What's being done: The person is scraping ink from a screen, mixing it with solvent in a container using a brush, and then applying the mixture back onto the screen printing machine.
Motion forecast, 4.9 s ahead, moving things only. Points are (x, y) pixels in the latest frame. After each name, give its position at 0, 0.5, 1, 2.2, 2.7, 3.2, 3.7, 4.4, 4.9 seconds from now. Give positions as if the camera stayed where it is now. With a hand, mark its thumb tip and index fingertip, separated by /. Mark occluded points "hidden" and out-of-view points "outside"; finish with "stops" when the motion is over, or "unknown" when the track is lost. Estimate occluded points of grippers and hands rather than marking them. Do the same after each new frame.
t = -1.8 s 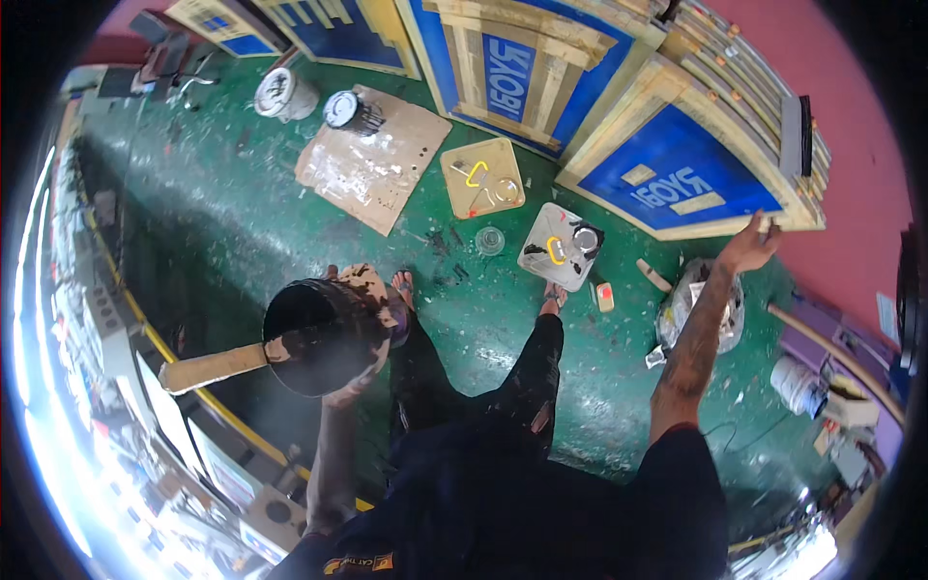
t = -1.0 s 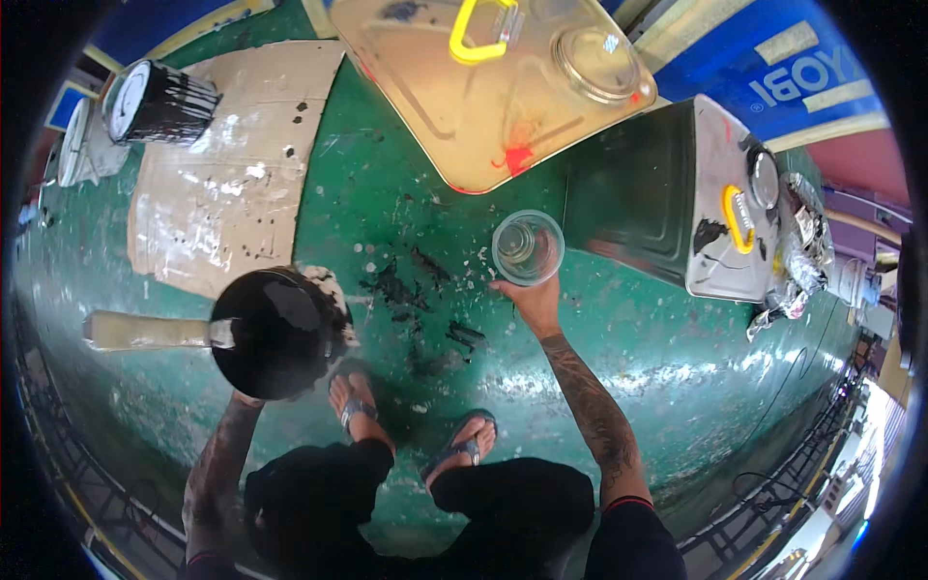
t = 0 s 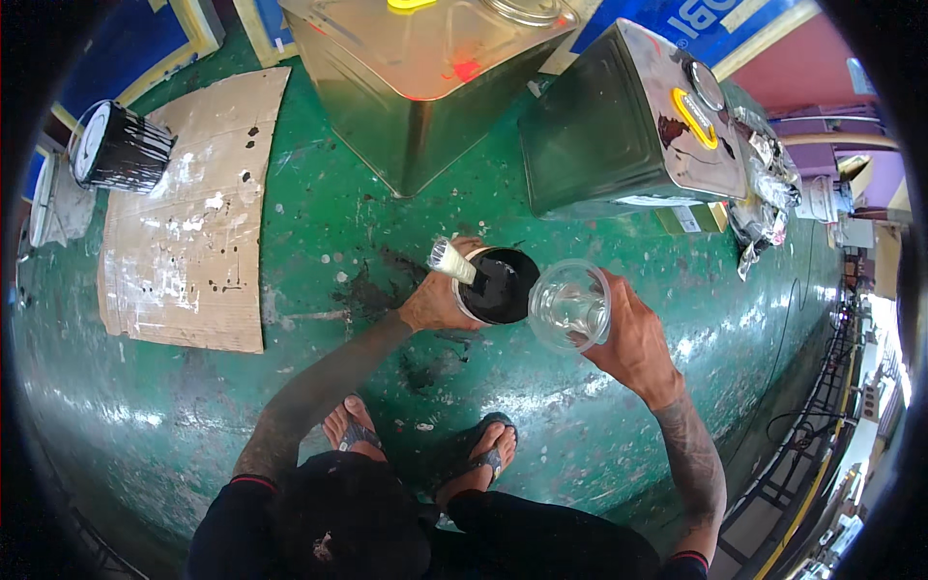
white tub of black ink: (496, 286) (504, 294) (498, 294) (420, 303) (493, 353) (474, 331) (455, 306) (457, 321) (458, 328)
spatula with taped handle: (455, 264) (467, 271) (460, 270) (341, 295) (441, 335) (568, 394) (574, 341) (564, 346) (563, 382)
clear plastic cup: (570, 306) (567, 310) (565, 304) (500, 204) stops
left hand: (489, 327)/(491, 250) (494, 334)/(503, 256) (491, 336)/(499, 255) (425, 352)/(400, 256) (473, 374)/(483, 293) (464, 383)/(465, 280) (453, 361)/(421, 257) (454, 373)/(436, 273) (459, 377)/(444, 280)
right hand: (581, 337)/(598, 272) (585, 340)/(599, 273) (591, 337)/(594, 267) (531, 280)/(541, 254) (442, 391)/(440, 329) (537, 408)/(549, 377) (548, 347)/(560, 336) (540, 366)/(547, 344) (531, 399)/(548, 370)

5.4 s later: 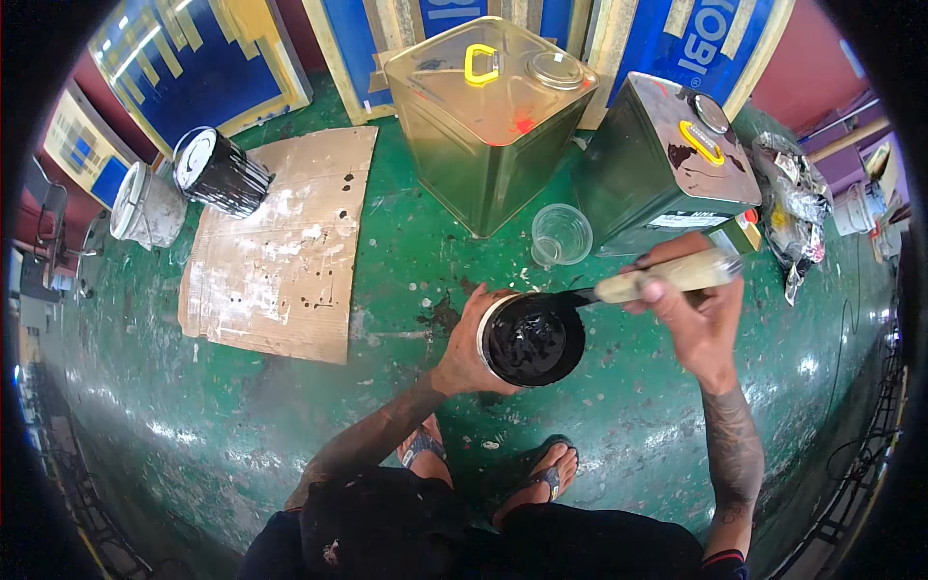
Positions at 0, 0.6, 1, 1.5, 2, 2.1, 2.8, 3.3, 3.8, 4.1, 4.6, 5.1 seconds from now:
spatula with taped handle: (650, 281) (657, 277) (598, 322) (594, 334) (618, 305) (624, 326) (585, 340) (612, 299) (641, 297) (594, 320) (640, 288) (643, 299)
right hand: (632, 289)/(635, 272) (646, 288)/(645, 267) (577, 344)/(585, 325) (577, 352)/(586, 323) (608, 314)/(616, 297) (605, 334)/(613, 316) (569, 348)/(581, 328) (582, 312)/(594, 294) (617, 319)/(620, 304) (573, 335)/(584, 314) (607, 299)/(617, 288) (625, 326)/(624, 300)

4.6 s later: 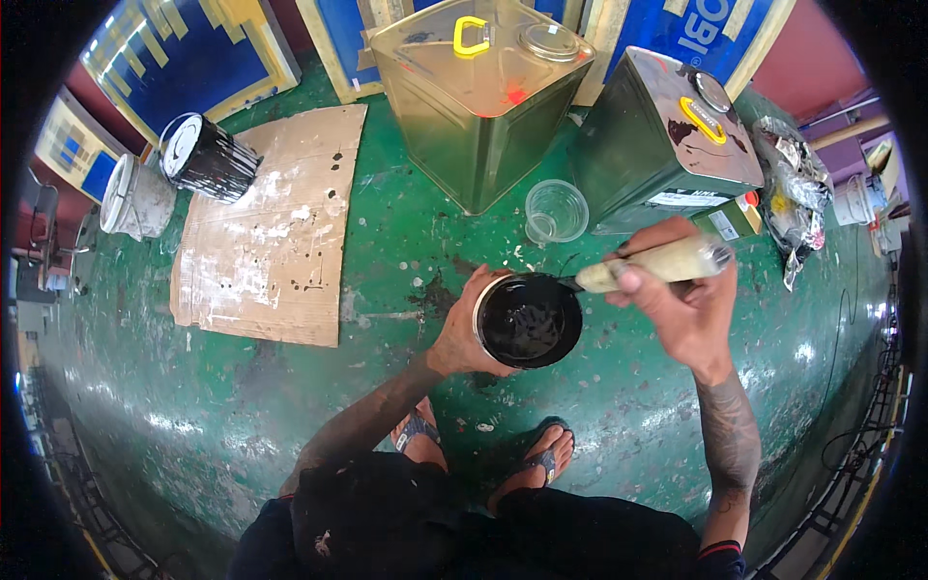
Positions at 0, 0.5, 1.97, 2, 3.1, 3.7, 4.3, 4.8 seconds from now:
spatula with taped handle: (641, 268) (644, 280) (594, 320) (599, 324) (613, 294) (619, 307) (615, 338) (598, 315)
right hand: (606, 279)/(617, 267) (624, 308)/(623, 280) (569, 336)/(579, 313) (571, 341)/(582, 319) (578, 313)/(593, 290) (598, 321)/(609, 296) (592, 343)/(606, 325) (579, 331)/(587, 310)

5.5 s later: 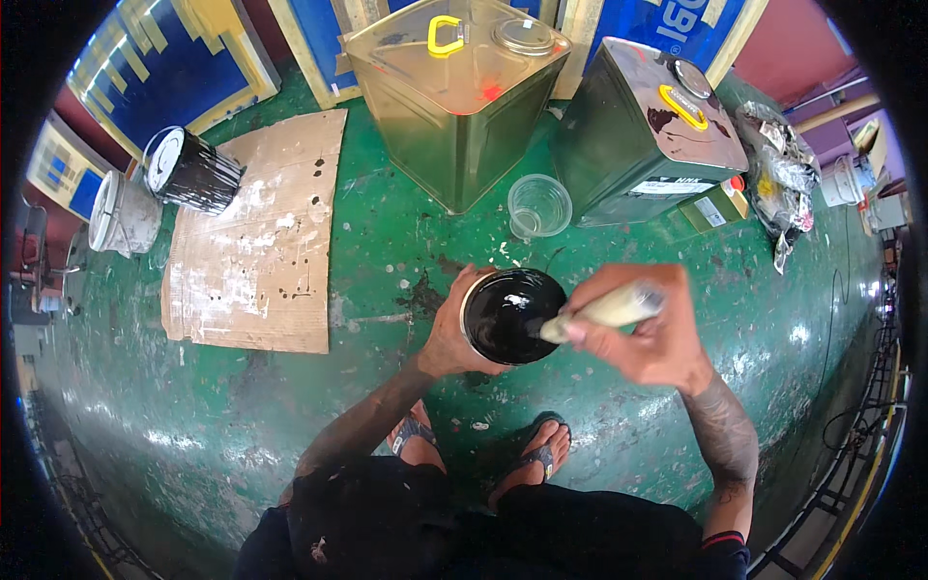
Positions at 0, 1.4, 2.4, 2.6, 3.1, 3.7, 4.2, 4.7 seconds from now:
white tub of black ink: (512, 316) (516, 318) (534, 324) (536, 326) (532, 332) (527, 321) (547, 327) (553, 334)
spatula with taped handle: (597, 313) (596, 332) (581, 327) (590, 317) (588, 354) (633, 339) (618, 364) (629, 319)
left hand: (511, 365)/(496, 276) (510, 369)/(499, 279) (523, 377)/(525, 288) (525, 377)/(526, 286) (521, 381)/(527, 292) (520, 372)/(513, 279) (537, 378)/(531, 284) (540, 382)/(543, 293)
right hand: (567, 335)/(577, 318) (571, 342)/(582, 318) (553, 358)/(559, 337) (558, 336)/(569, 317) (575, 376)/(570, 346) (611, 337)/(622, 332) (600, 357)/(605, 341) (648, 335)/(642, 310)

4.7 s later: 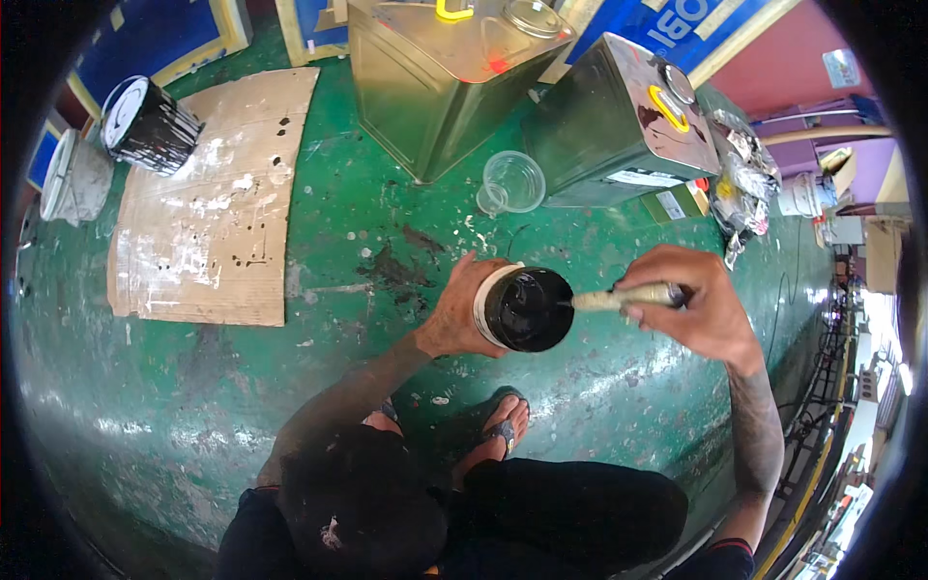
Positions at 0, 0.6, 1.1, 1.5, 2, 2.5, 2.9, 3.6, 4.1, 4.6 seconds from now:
white tub of black ink: (525, 309) (570, 327) (575, 345) (572, 345) (573, 343) (574, 342) (576, 343) (573, 319) (784, 305) hidden
spatula with taped handle: (616, 299) (620, 309) (615, 369) (607, 360) (606, 345) (603, 349) (607, 352) hidden hidden hidden
left hand: (509, 356)/(517, 267) (551, 356)/(573, 298) (552, 369)/(577, 315) (551, 369)/(575, 314) unknown
right hand: (634, 315)/(630, 291) (655, 324)/(642, 310) (626, 376)/(629, 377) (621, 364)/(631, 367) (615, 349)/(625, 353) (610, 355)/(620, 361) (610, 356)/(619, 362) (635, 355)/(635, 356) (870, 385)/(874, 382) unknown

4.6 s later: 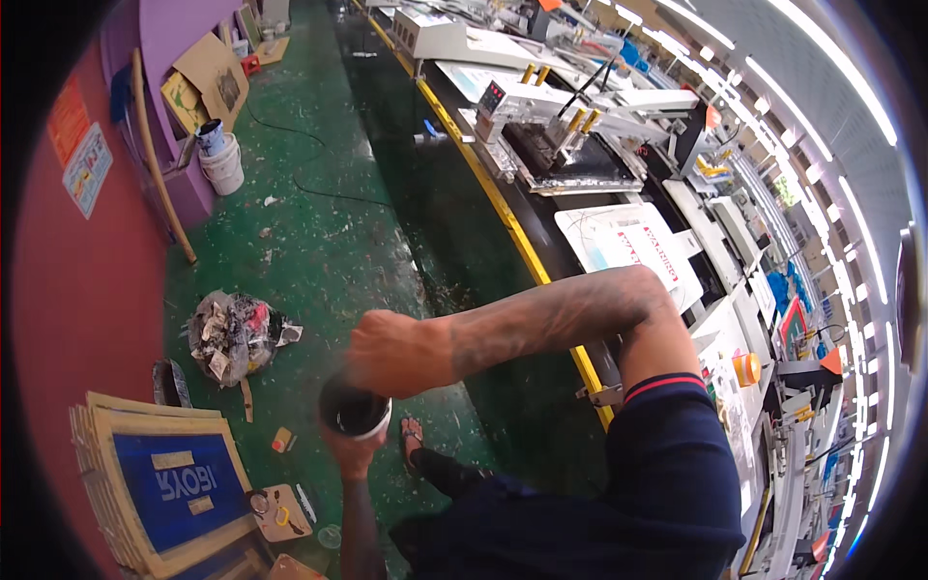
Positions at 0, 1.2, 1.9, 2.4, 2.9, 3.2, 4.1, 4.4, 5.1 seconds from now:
white tub of black ink: (355, 409) (417, 116) (439, 81) (455, 77) (465, 86) (469, 84) (474, 83) (476, 85) (575, 118)
spatula with taped handle: hidden (427, 75) (450, 48) (470, 49) (480, 50) (484, 45) (476, 41) (484, 39) (568, 104)
left hand: (391, 420)/(331, 390) (413, 134)/(415, 102) (425, 88)/(446, 74) (437, 81)/(467, 75) (449, 87)/(480, 85) (452, 82)/(482, 86) (460, 83)/(491, 83) (462, 85)/(492, 85) (563, 119)/(582, 115)
right hand: (387, 380)/(392, 376) (441, 75)/(448, 74) (452, 46)/(456, 46) (471, 45)/(473, 45) (476, 45)/(478, 46) (477, 39)/(477, 39) (474, 35)/(474, 38) (478, 33)/(479, 33) (563, 103)/(567, 107)

